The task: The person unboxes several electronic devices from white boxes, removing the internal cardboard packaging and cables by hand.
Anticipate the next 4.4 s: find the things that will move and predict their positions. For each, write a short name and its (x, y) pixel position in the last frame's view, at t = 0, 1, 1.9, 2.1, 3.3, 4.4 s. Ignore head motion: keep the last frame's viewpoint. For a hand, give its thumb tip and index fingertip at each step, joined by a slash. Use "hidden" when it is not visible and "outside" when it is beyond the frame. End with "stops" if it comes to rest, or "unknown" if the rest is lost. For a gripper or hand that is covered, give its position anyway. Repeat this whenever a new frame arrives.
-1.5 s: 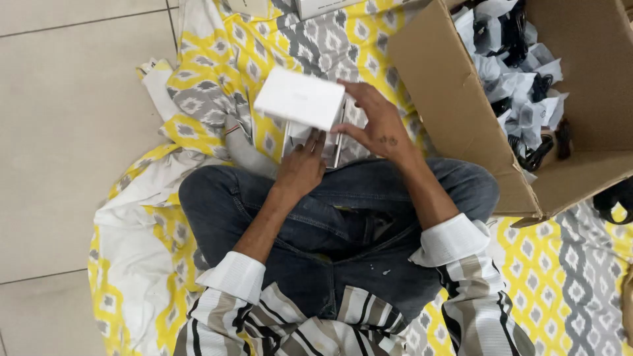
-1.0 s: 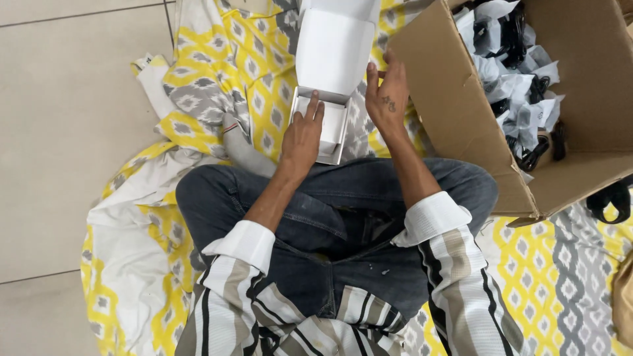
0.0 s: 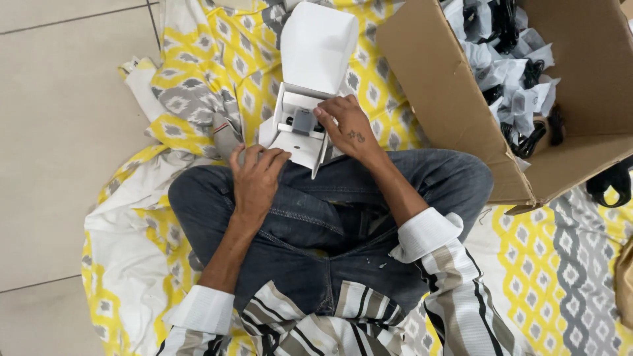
folded white cardboard insert: (295, 148) (213, 90) (241, 92) (246, 94) (333, 122) (292, 124)
black power adapter in plastic wrap: (303, 122) (294, 134) (288, 138) (283, 136) hidden hidden
left hand: (278, 164)/(286, 153) (204, 97)/(198, 89) (232, 106)/(228, 98) (231, 108)/(226, 98) (309, 121)/(314, 99) (288, 118)/(291, 103)
right hand: (320, 113)/(319, 111) (311, 137)/(295, 123) (292, 137)/(291, 128) (294, 140)/(292, 129) (321, 128)/(335, 109) (315, 119)/(322, 107)

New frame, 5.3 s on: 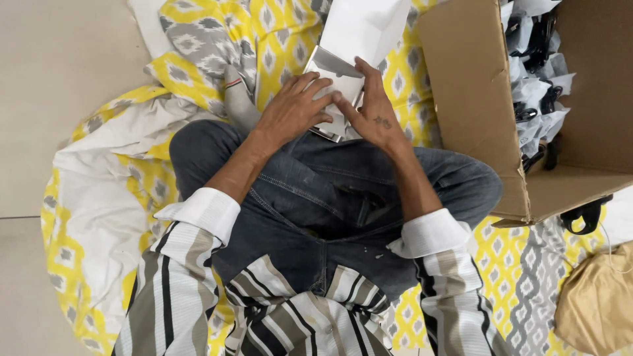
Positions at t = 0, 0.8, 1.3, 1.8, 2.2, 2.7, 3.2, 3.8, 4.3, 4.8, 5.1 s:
folded white cardboard insert: (338, 94) (327, 95) (356, 82) (397, 77) (385, 83) (325, 89) (328, 90) (330, 95) (324, 101) stops
left hand: (330, 124)/(334, 94) (316, 102)/(303, 70) (299, 100)/(302, 61) (333, 86)/(333, 44) (322, 92)/(319, 45) (290, 102)/(295, 71) (293, 96)/(308, 59) (290, 108)/(312, 64) (296, 113)/(309, 75) (299, 117)/(291, 83) (301, 119)/(293, 90)
right hand: (345, 87)/(365, 64) (338, 132)/(350, 92) (358, 122)/(375, 92) (394, 114)/(421, 93) (381, 121)/(408, 94) (339, 130)/(346, 99) (338, 131)/(341, 100) (342, 129)/(347, 96) (306, 71)/(327, 64) (316, 74)/(320, 79) (321, 72)/(321, 78)

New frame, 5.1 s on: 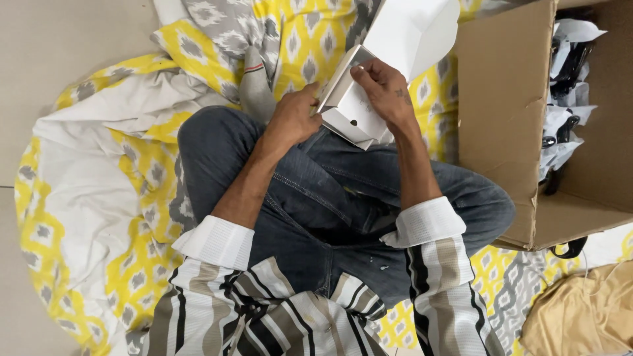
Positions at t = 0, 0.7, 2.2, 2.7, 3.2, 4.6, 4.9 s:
white product box with hinged lid: (358, 101) (360, 101) (358, 103) (359, 102) (360, 95) (357, 87) (348, 95)
folded white cardboard insert: (357, 105) (354, 105) (358, 94) (368, 86) (368, 86) hidden hidden
left hand: (319, 114)/(316, 81) (325, 117)/(320, 91) (324, 120)/(344, 71) (338, 95)/(332, 49) unknown
right hand: (353, 70)/(351, 75) (348, 66)/(352, 79) (352, 127)/(374, 83) (406, 86)/(425, 81) (444, 59)/(430, 57) (358, 116)/(394, 78) (365, 151)/(384, 100)

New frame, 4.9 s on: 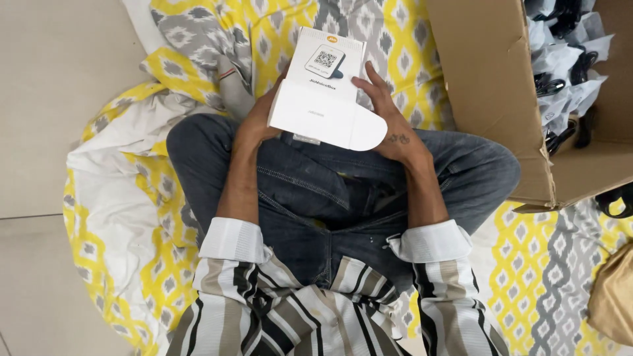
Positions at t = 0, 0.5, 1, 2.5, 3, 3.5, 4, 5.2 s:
white product box with hinged lid: (324, 81) (323, 85) (302, 51) (127, 8) outside outside outside hidden
white product box with hinged lid: hidden hidden hidden hidden outside outside outside (376, 62)
left hand: (298, 101)/(293, 65) (249, 82)/(252, 72) (275, 38)/(260, 33) (85, 2)/outside (141, 90)/(94, 69) (204, 190)/(188, 170) (182, 129)/(164, 113) (350, 83)/(344, 71)
right hand: (350, 133)/(355, 76) (375, 88)/(371, 73) (323, 50)/(333, 23) (243, 8)/outside outside outside (320, 55)/(332, 20) (440, 67)/(434, 52)

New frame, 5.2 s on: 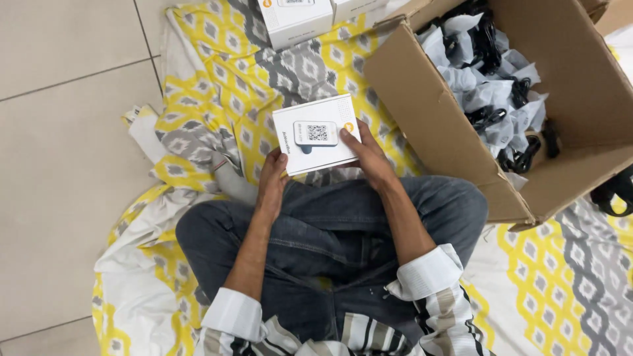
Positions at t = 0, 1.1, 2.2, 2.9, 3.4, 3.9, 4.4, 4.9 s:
white product box with hinged lid: (316, 133) (308, 142) (307, 149) stops
folded white cardboard insert: hidden hidden (305, 146) (293, 147) (290, 148) (290, 147) (293, 147) (295, 149)
left hand: (282, 157)/(283, 147) (306, 204)/(306, 180) (320, 181)/(313, 155) (272, 173)/(266, 158) (271, 173)/(267, 159) (268, 171)/(265, 158) (270, 173)/(266, 152) (271, 174)/(267, 138)
right hand: (342, 131)/(346, 120) (328, 117)/(331, 105) (325, 105)/(339, 63) (310, 174)/(297, 129) (308, 171)/(297, 133) (306, 177)/(306, 129) (309, 174)/(302, 134) (305, 174)/(299, 137)

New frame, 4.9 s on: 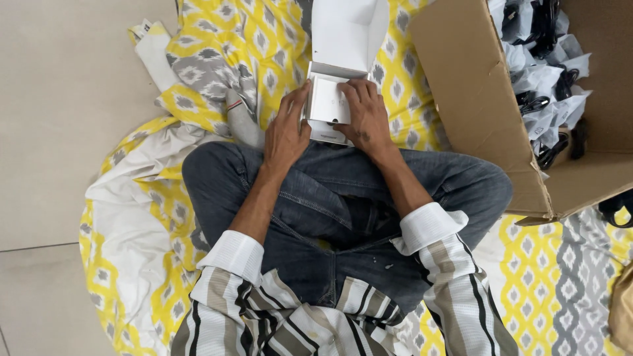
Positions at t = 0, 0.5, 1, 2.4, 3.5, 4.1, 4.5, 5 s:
folded white cardboard insert: (332, 100) (339, 100) (345, 96) (331, 99) (342, 92) (340, 91) (338, 89) (342, 86)
left hand: (303, 123)/(307, 81) (306, 123)/(307, 92) (312, 115)/(306, 60) (314, 117)/(319, 69) (337, 123)/(353, 91) (326, 113)/(346, 86) (316, 115)/(330, 90) (313, 125)/(318, 84)
right hand: (337, 129)/(340, 86) (340, 128)/(355, 84) (345, 126)/(355, 79) (355, 134)/(340, 85) (356, 122)/(362, 78) (356, 124)/(356, 88) (348, 105)/(344, 76) (347, 117)/(357, 83)

